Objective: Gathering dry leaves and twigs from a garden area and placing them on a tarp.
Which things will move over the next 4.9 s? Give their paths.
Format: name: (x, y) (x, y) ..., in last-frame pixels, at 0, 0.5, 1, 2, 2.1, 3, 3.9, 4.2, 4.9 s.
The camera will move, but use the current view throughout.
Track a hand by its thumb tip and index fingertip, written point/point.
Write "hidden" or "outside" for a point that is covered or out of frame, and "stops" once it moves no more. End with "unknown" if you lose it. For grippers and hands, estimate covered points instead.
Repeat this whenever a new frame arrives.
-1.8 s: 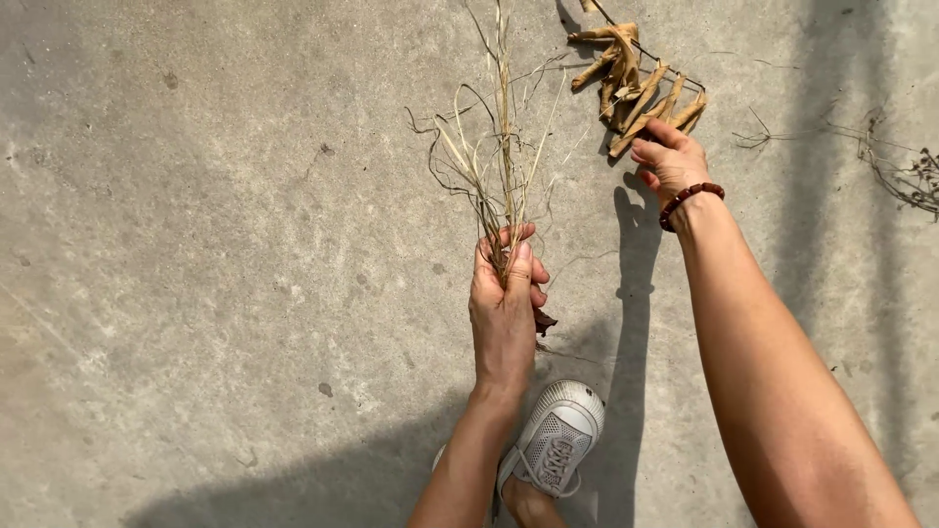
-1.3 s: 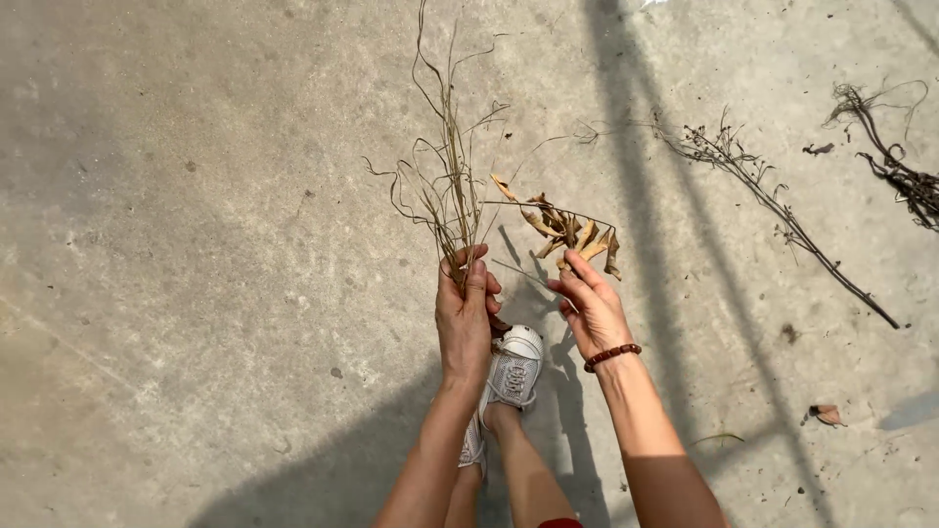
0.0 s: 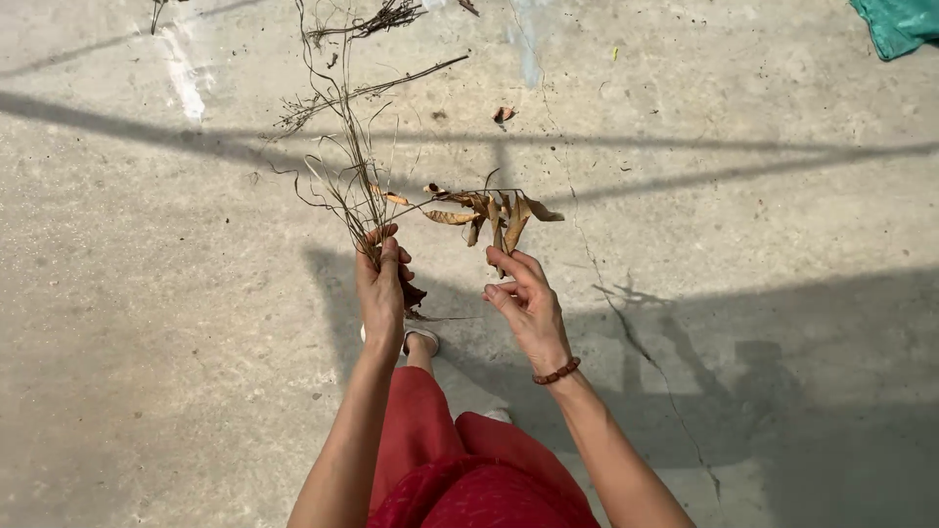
bundle of dry grass stalks: (361, 183) (781, 311) outside outside outside outside outside outside outside
twig with curled tan leaves: (489, 213) (884, 478) outside outside outside outside outside outside outside
left hand: (388, 240)/(394, 232) (776, 391)/(769, 379) outside outside outside outside outside outside outside
right hand: (488, 290)/(489, 253) outside/(838, 507) outside outside outside outside outside outside outside

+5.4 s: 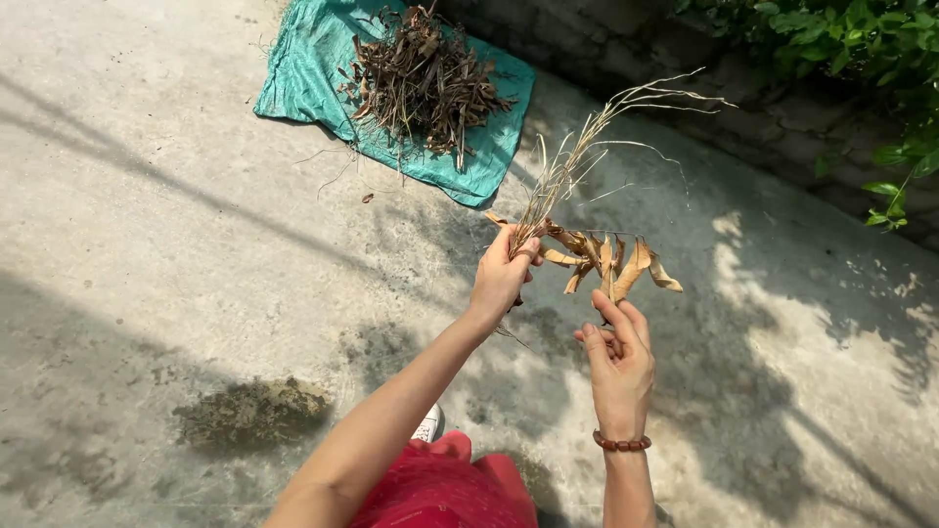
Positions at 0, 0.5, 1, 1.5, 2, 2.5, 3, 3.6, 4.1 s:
bundle of dry grass stalks: (558, 179) (596, 53) outside outside outside outside hidden hidden hidden
twig with curled tan leaves: (599, 258) (608, 148) (603, 91) (596, 48) (562, 29) outside (523, 0) (487, 25) (437, 41)
left hand: (535, 238)/(537, 237) (609, 91)/(604, 96) (575, 25)/(567, 29) outside outside outside outside outside outside
right hand: (591, 327)/(601, 294) (681, 141)/(680, 117) (683, 34)/(678, 17) outside outside outside outside outside outside

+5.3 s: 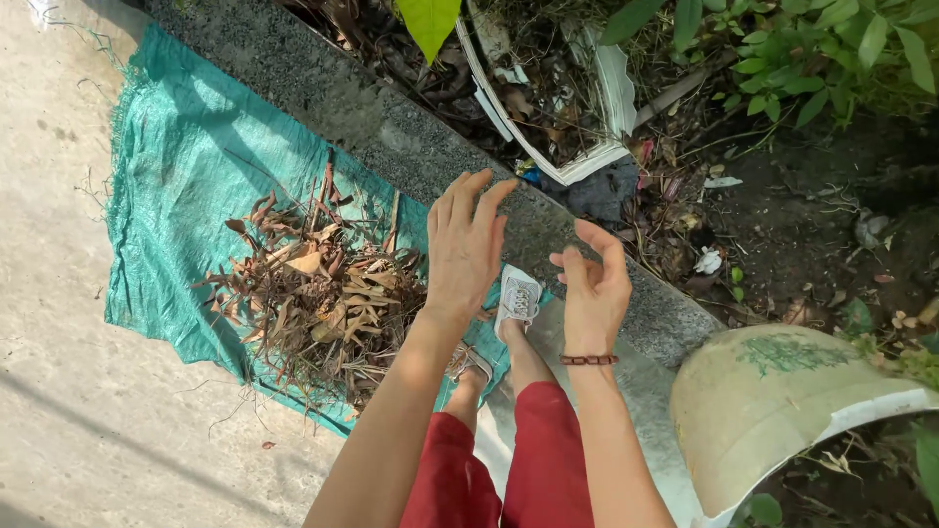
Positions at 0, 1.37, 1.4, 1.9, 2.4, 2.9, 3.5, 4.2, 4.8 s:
small wispy dry sprig: hidden hidden hidden (608, 52) (577, 81) (563, 119) (349, 280) hidden hidden
left hand: (498, 218)/(506, 180) (533, 135)/(546, 93) (533, 136)/(547, 94) (530, 132)/(543, 90) (531, 138)/(542, 96) (535, 137)/(532, 109) (348, 338)/(344, 330) (366, 387)/(347, 346) (551, 292)/(548, 246)
right hand: (568, 254)/(579, 229) (625, 175)/(643, 153) (623, 177)/(641, 155) (649, 104)/(651, 106) (597, 134)/(598, 139) (569, 154)/(572, 146) (428, 335)/(434, 310) (455, 358)/(459, 334) (579, 262)/(591, 245)

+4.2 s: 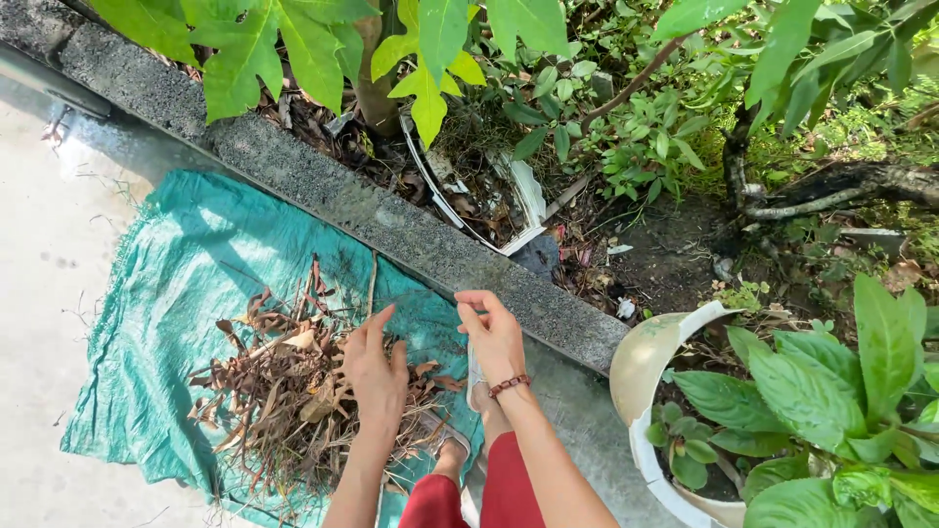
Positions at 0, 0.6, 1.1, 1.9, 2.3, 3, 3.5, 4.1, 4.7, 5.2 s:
long thin tan stick: hidden hidden hidden hidden hidden hidden hidden hidden (458, 101) (485, 111)
left hand: (399, 345)/(388, 310) (514, 247)/(508, 219) (499, 212)/(495, 181) (493, 187)/(485, 161) (495, 186)/(486, 160) (492, 186)/(484, 162) (483, 187)/(476, 160) stops
right hand: (461, 309)/(461, 297) (527, 243)/(532, 237) (521, 228)/(528, 223) (551, 170)/(556, 167) (534, 151)/(535, 141) (501, 137)/(499, 127) (460, 137)/(468, 120) (480, 130)/(484, 131) (466, 115)/(471, 112) (503, 125)/(503, 129)

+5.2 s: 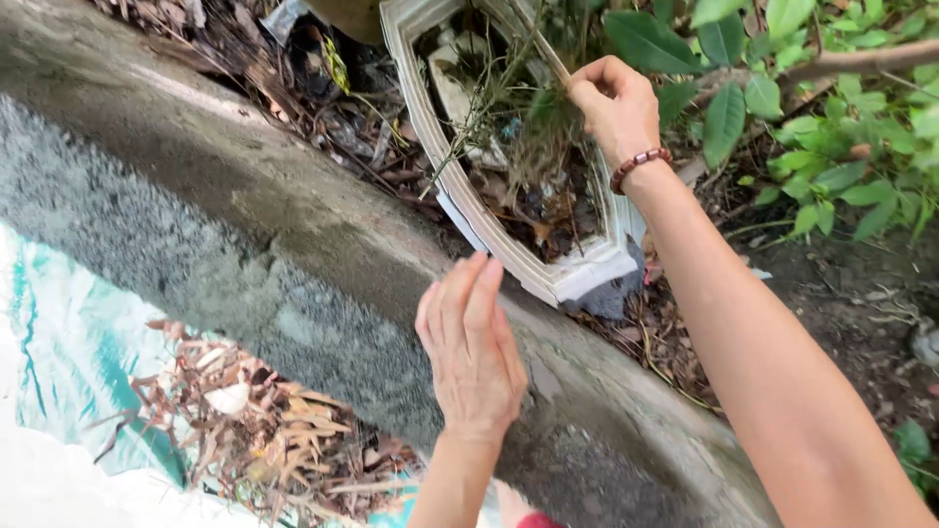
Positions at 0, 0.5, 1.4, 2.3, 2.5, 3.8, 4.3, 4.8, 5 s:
long thin tan stick: (540, 44) (593, 162) (402, 484) outside hidden hidden hidden hidden hidden
branching greenish dry sprig: hidden hidden hidden hidden hidden hidden hidden (479, 226) (478, 278)
left hand: (497, 306)/(488, 263) (494, 313)/(475, 266) outside outside outside (400, 328)/(376, 286) (421, 330)/(396, 300) (385, 340)/(351, 299) (378, 360)/(332, 319)
right hand: (577, 85)/(576, 89) (609, 220)/(610, 223) outside outside outside (437, 220)/(444, 185) (449, 220)/(453, 189) (515, 301)/(516, 273) (529, 368)/(542, 340)

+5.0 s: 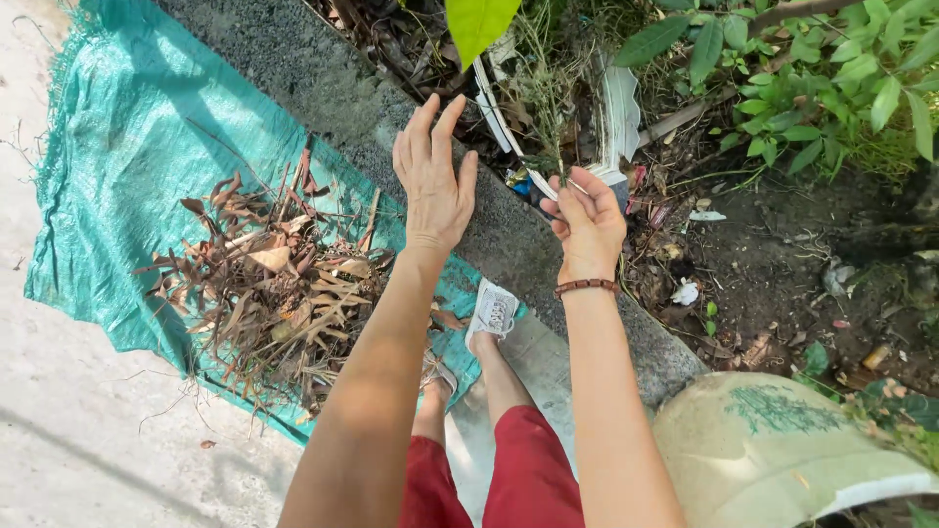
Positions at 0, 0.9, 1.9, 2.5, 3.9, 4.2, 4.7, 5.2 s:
branching greenish dry sprig: (550, 95) (516, 204) outside outside hidden hidden hidden hidden
left hand: (468, 155)/(452, 103) (428, 336)/(421, 300) outside outside unknown
right hand: (565, 192)/(575, 176) (506, 307)/(519, 281) (403, 471)/(407, 440) outside unknown

